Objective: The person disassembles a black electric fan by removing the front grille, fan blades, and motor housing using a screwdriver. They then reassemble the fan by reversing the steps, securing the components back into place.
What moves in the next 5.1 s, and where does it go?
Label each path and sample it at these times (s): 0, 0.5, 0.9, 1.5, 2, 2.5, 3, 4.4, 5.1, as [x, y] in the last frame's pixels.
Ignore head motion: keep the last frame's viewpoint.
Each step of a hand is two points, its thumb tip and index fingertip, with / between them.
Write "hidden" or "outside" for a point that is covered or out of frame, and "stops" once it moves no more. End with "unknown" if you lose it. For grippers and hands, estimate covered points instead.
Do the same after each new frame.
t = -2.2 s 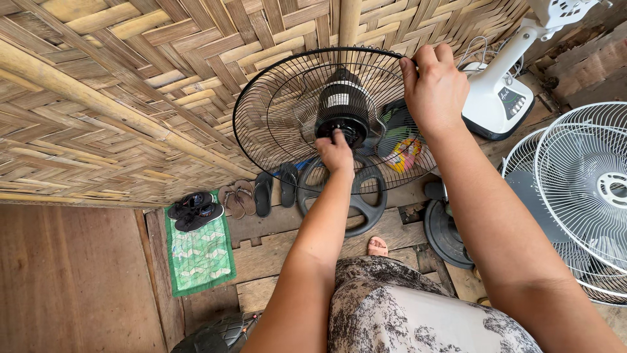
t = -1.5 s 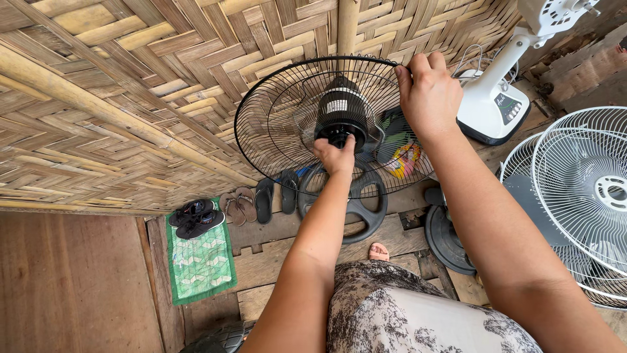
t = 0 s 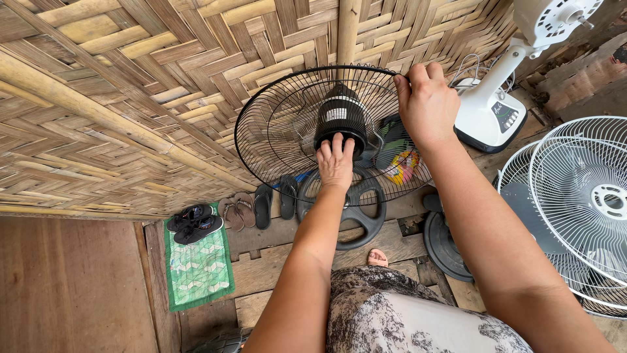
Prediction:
black wire rear fan grille: [338, 139] [339, 139] [339, 140] [338, 138] [339, 139] [338, 136] [340, 137] [339, 141] [331, 162]
black plastic lock nut: [338, 144] [339, 147] [339, 147] [335, 147] [339, 146] [338, 143] [342, 149] [346, 166] [350, 177]
left hand: [346, 156]/[351, 138] [344, 142]/[322, 149] [349, 160]/[358, 151] [351, 144]/[324, 145] [351, 152]/[347, 141] [353, 154]/[342, 138] [338, 146]/[333, 152] [338, 158]/[342, 153] [340, 160]/[340, 156]
right hand: [396, 78]/[412, 81] [397, 77]/[412, 80] [397, 77]/[413, 80] [396, 76]/[412, 80] [398, 76]/[414, 81] [399, 74]/[414, 78] [399, 73]/[415, 78] [395, 78]/[416, 82] [387, 104]/[407, 105]

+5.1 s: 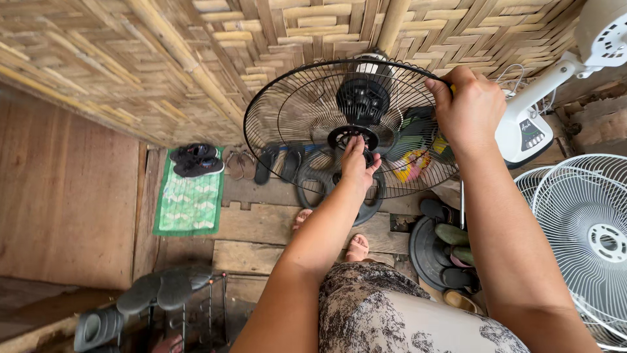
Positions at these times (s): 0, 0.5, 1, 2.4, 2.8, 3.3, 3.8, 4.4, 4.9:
black wire rear fan grille: [353, 135] [323, 187] [259, 251] outside outside outside outside outside outside
black plastic lock nut: [365, 158] hidden hidden outside outside outside outside outside outside
yellow and black screwdriver: [460, 181] [443, 177] [284, 228] hidden hidden hidden hidden [261, 314] [309, 203]
left hand: [360, 137]/[361, 135] [334, 170]/[336, 181] [263, 225]/[266, 235] outside outside outside outside [247, 318]/[243, 313] [301, 194]/[300, 186]
right hand: [429, 83]/[449, 90] [386, 116]/[402, 108] [264, 236]/[246, 211] outside outside outside outside [258, 325]/[230, 325] [310, 208]/[285, 199]

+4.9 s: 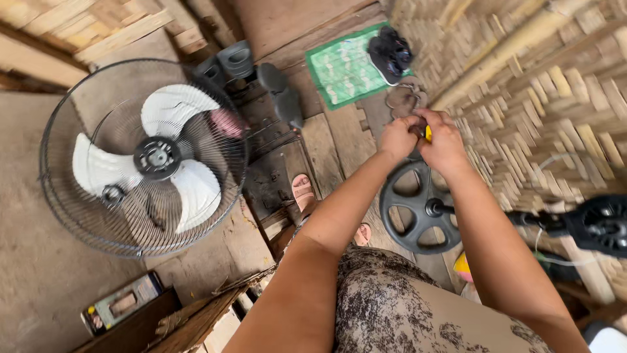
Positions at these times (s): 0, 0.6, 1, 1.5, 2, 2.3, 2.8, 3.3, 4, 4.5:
yellow and black screwdriver: [428, 135] [583, 223] [555, 256] [544, 255] [597, 274] [542, 307] [382, 340] outside outside outside
left hand: [418, 127]/[425, 123] [549, 193]/[548, 194] [554, 210]/[535, 207] [531, 204]/[528, 196] [612, 149]/[602, 147] outside [383, 302]/[372, 291] [274, 336]/[267, 330] outside outside
right hand: [422, 140]/[420, 111] [574, 215]/[600, 201] [539, 249]/[562, 249] [526, 247]/[550, 247] [573, 256]/[603, 261] [528, 291]/[551, 304] [386, 330]/[386, 343] outside outside outside

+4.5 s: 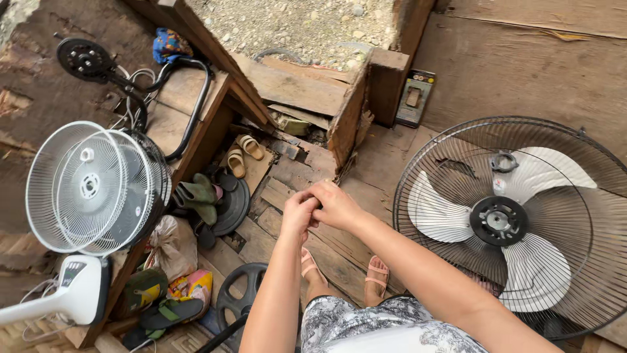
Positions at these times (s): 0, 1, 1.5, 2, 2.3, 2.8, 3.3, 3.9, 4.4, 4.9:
yellow and black screwdriver: [314, 192] [186, 232] [196, 171] [210, 144] [232, 147] [225, 155] [200, 165] stops
white wire rear fan grille: [86, 185] [86, 185] [86, 185] [86, 185] [86, 185] [138, 197] [136, 216] [130, 209] [109, 206] [113, 190]
white plastic lock nut: [86, 155] [86, 155] [86, 155] [86, 155] [86, 155] [86, 155] [86, 155] [86, 155] [131, 169] [114, 206]
left hand: [318, 196]/[319, 193] [225, 220]/[222, 208] [222, 182]/[228, 177] [207, 165]/[208, 160] [197, 181]/[197, 179] [212, 195]/[210, 193] [199, 236]/[199, 233] [143, 207]/[136, 204] [138, 170]/[118, 162] [91, 216]/[90, 207]
right hand: [315, 210]/[308, 192] [225, 228]/[212, 216] [226, 181]/[221, 172] [240, 153]/[235, 150] [259, 160]/[252, 155] [230, 148]/[230, 139] [205, 205]/[211, 200] [206, 183]/[203, 171] [190, 158]/[186, 155] [191, 161]/[189, 152]

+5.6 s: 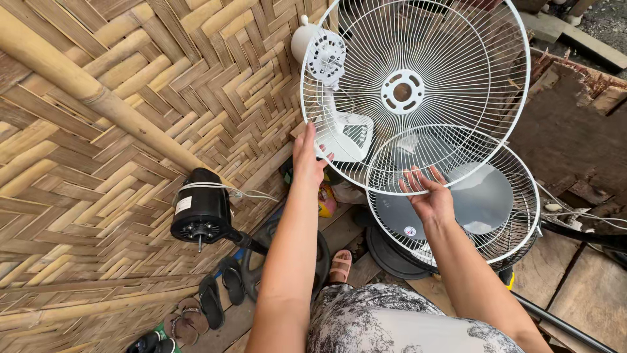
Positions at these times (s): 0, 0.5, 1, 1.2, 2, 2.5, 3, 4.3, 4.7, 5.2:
white wire rear fan grille: [405, 91] [359, 57] [342, 63] [339, 56] [334, 52] [336, 56] [335, 55] [335, 46] [334, 46] [334, 52]
white plastic lock nut: [318, 150] [295, 126] [260, 99] hidden hidden hidden hidden [343, 74] stops
left hand: [307, 128]/[312, 127] [293, 115]/[292, 105] [265, 87]/[264, 77] [262, 64]/[255, 52] [263, 86]/[264, 77] [264, 85]/[266, 75] [265, 92]/[263, 84] [272, 93]/[271, 85] [271, 97]/[269, 92] [273, 102]/[272, 98]
right hand: [424, 180]/[433, 166] [402, 142]/[399, 137] [422, 109]/[415, 107] [412, 115]/[403, 113] [388, 127]/[382, 122] [375, 127]/[376, 127] [369, 108]/[390, 100] [351, 84]/[342, 53] stops

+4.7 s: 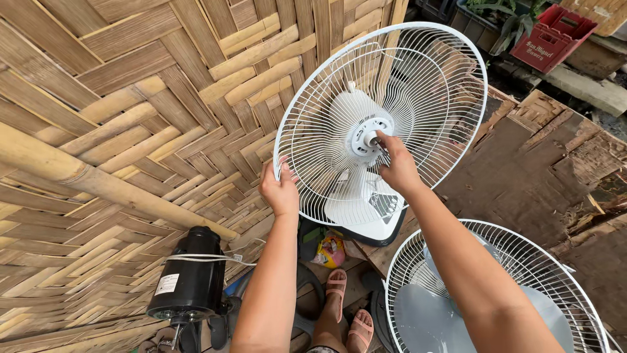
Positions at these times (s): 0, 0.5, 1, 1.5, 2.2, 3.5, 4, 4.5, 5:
white plastic lock nut: [372, 139] [370, 143] [370, 146] [374, 144] [356, 189] [370, 154] [371, 150] stops
left hand: [283, 164]/[283, 157] [284, 170]/[285, 163] [287, 167]/[275, 157] [284, 171]/[266, 158] [362, 201]/[349, 169] [291, 167]/[272, 149] [281, 163]/[280, 154] stops
right hand: [381, 169]/[378, 134] [377, 168]/[377, 137] [369, 177]/[379, 138] [364, 176]/[394, 141] [366, 200]/[364, 179] [359, 164]/[379, 147] [357, 155]/[379, 145] [356, 153]/[380, 147] [357, 149]/[384, 139]

